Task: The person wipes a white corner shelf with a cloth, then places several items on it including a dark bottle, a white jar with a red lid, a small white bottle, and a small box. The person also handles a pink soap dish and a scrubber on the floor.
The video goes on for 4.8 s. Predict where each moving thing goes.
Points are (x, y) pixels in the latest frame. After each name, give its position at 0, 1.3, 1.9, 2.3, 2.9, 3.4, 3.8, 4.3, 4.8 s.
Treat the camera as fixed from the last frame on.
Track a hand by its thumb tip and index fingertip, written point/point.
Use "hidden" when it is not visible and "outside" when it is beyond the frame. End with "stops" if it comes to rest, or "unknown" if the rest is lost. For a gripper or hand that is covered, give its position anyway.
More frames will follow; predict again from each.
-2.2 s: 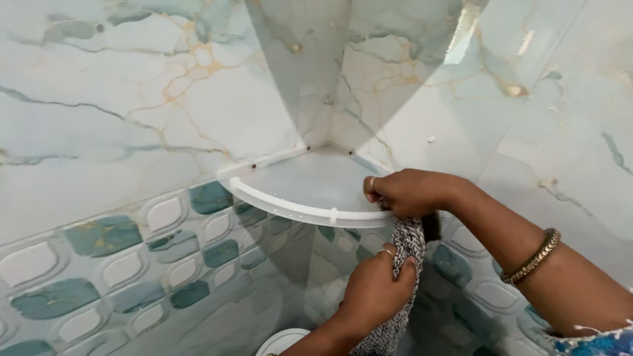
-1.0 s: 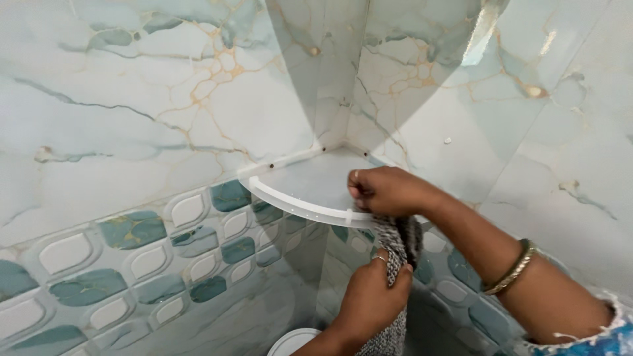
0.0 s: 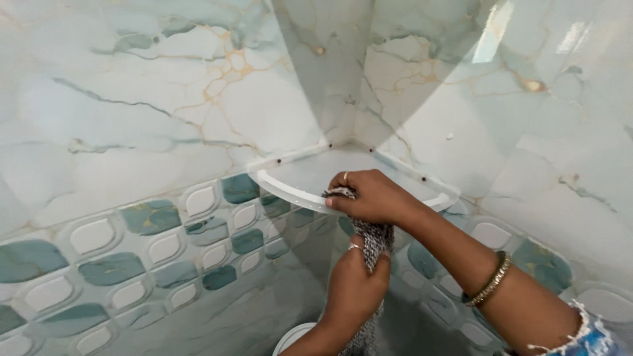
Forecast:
grey speckled knitted cloth: (374, 252) (419, 255) (445, 272) (449, 270) (372, 236) (339, 172) (343, 227) (343, 231) (348, 236)
left hand: (385, 254)/(371, 247) (426, 253)/(412, 241) (429, 218)/(430, 222) (378, 193)/(415, 189) (333, 159)/(362, 151) (394, 120)/(401, 65) (392, 186)/(392, 182) (419, 200)/(426, 197) (419, 194)/(428, 190)
right hand: (329, 204)/(332, 191) (401, 191)/(415, 200) (482, 159)/(433, 183) (465, 201)/(422, 187) (416, 215)/(419, 178) (519, 105)/(529, 74) (523, 101)/(521, 95) (514, 103)/(518, 104) (510, 107)/(516, 107)

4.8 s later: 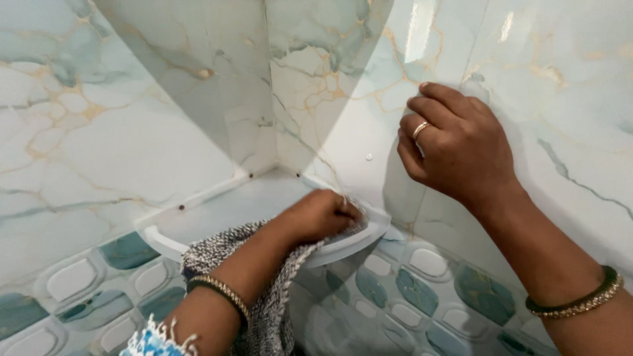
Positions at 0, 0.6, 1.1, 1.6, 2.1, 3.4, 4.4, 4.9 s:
grey speckled knitted cloth: (269, 287) (282, 282) (285, 282) (239, 254) (246, 256) (281, 288) (274, 305) (295, 311)
left hand: (344, 224)/(355, 216) (365, 218)/(378, 221) (378, 214)/(385, 231) (381, 225)/(367, 236) (387, 220)/(385, 230) (351, 242)/(360, 240) (317, 253)/(329, 253) (343, 239)/(352, 234)
right hand: (407, 127)/(413, 126) (407, 124)/(411, 123) (405, 125)/(411, 126) (408, 122)/(414, 123) (408, 122)/(414, 123) (412, 124)/(420, 128) (411, 132)/(421, 136) (408, 124)/(421, 134)

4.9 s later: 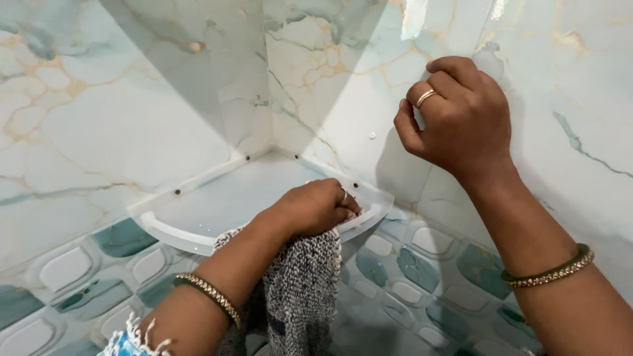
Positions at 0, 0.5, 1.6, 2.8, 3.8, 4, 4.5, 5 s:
grey speckled knitted cloth: (299, 287) (275, 302) (231, 305) (311, 261) (240, 294) (259, 296) (357, 316) (389, 309)
left hand: (346, 217)/(354, 212) (283, 231)/(302, 236) (233, 217)/(252, 194) (373, 223)/(370, 208) (311, 263)/(315, 245) (335, 256)/(336, 237) (363, 250)/(368, 232) (366, 259)/(356, 246)
right hand: (413, 98)/(426, 108) (414, 102)/(426, 116) (412, 99)/(423, 108) (403, 94)/(418, 110) (407, 97)/(417, 112) (407, 97)/(417, 112) (380, 216)/(380, 208) (404, 224)/(401, 219)

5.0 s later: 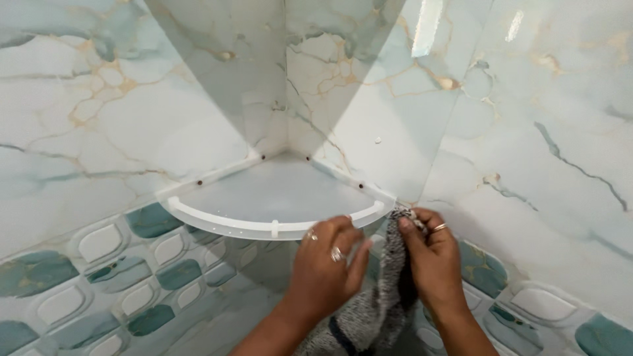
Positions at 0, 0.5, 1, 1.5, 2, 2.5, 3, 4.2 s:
grey speckled knitted cloth: (388, 297) (361, 302) (358, 307) (367, 301) (353, 294) (357, 291) (353, 293) (324, 321)
left hand: (369, 245)/(360, 233) (322, 208)/(319, 194) (320, 208)/(318, 199) (330, 198)/(328, 193) (347, 209)/(348, 213) (353, 217)/(360, 218) (356, 211)/(337, 217) (262, 215)/(251, 204)
right hand: (405, 219)/(402, 215) (359, 219)/(359, 210) (386, 234)/(374, 212) (377, 226)/(369, 212) (365, 236)/(355, 217) (365, 226)/(381, 203) (355, 245)/(376, 231) (324, 274)/(318, 254)

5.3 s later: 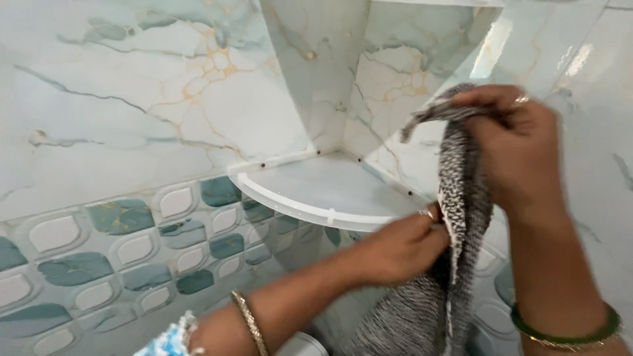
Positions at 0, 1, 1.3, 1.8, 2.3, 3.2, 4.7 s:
grey speckled knitted cloth: (460, 232) (429, 265) (442, 273) (440, 202) (384, 262) (405, 244) (390, 238)
left hand: (453, 231)/(468, 219) (420, 302)/(421, 302) (425, 302)/(424, 303) (420, 241)/(408, 220) (357, 205)/(354, 180) (378, 254)/(384, 224) (401, 283)/(414, 253)
right hand: (470, 121)/(460, 100) (388, 208)/(370, 218) (410, 212)/(417, 209) (452, 106)/(438, 102) (367, 196)/(362, 189) (398, 198)/(376, 204) (376, 199)/(353, 199)

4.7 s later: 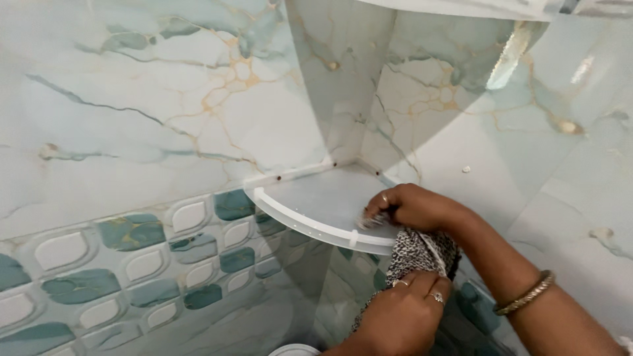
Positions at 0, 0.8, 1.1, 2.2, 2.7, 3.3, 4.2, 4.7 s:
grey speckled knitted cloth: (415, 262) (448, 271) (475, 259) (431, 293) (432, 288) (425, 294) (422, 268) (385, 237)
left hand: (431, 316)/(445, 282) (478, 346)/(493, 300) (491, 353)/(523, 301) (485, 349)/(493, 343) outside/(474, 343) outside/(462, 355) (393, 291)/(412, 271) (387, 285)/(407, 272)
right hand: (397, 217)/(371, 217) (424, 215)/(403, 206) (519, 155)/(529, 133) (404, 239)/(400, 241) (413, 230)/(409, 233) (437, 215)/(437, 217) (387, 196)/(375, 186) (339, 192)/(307, 184)

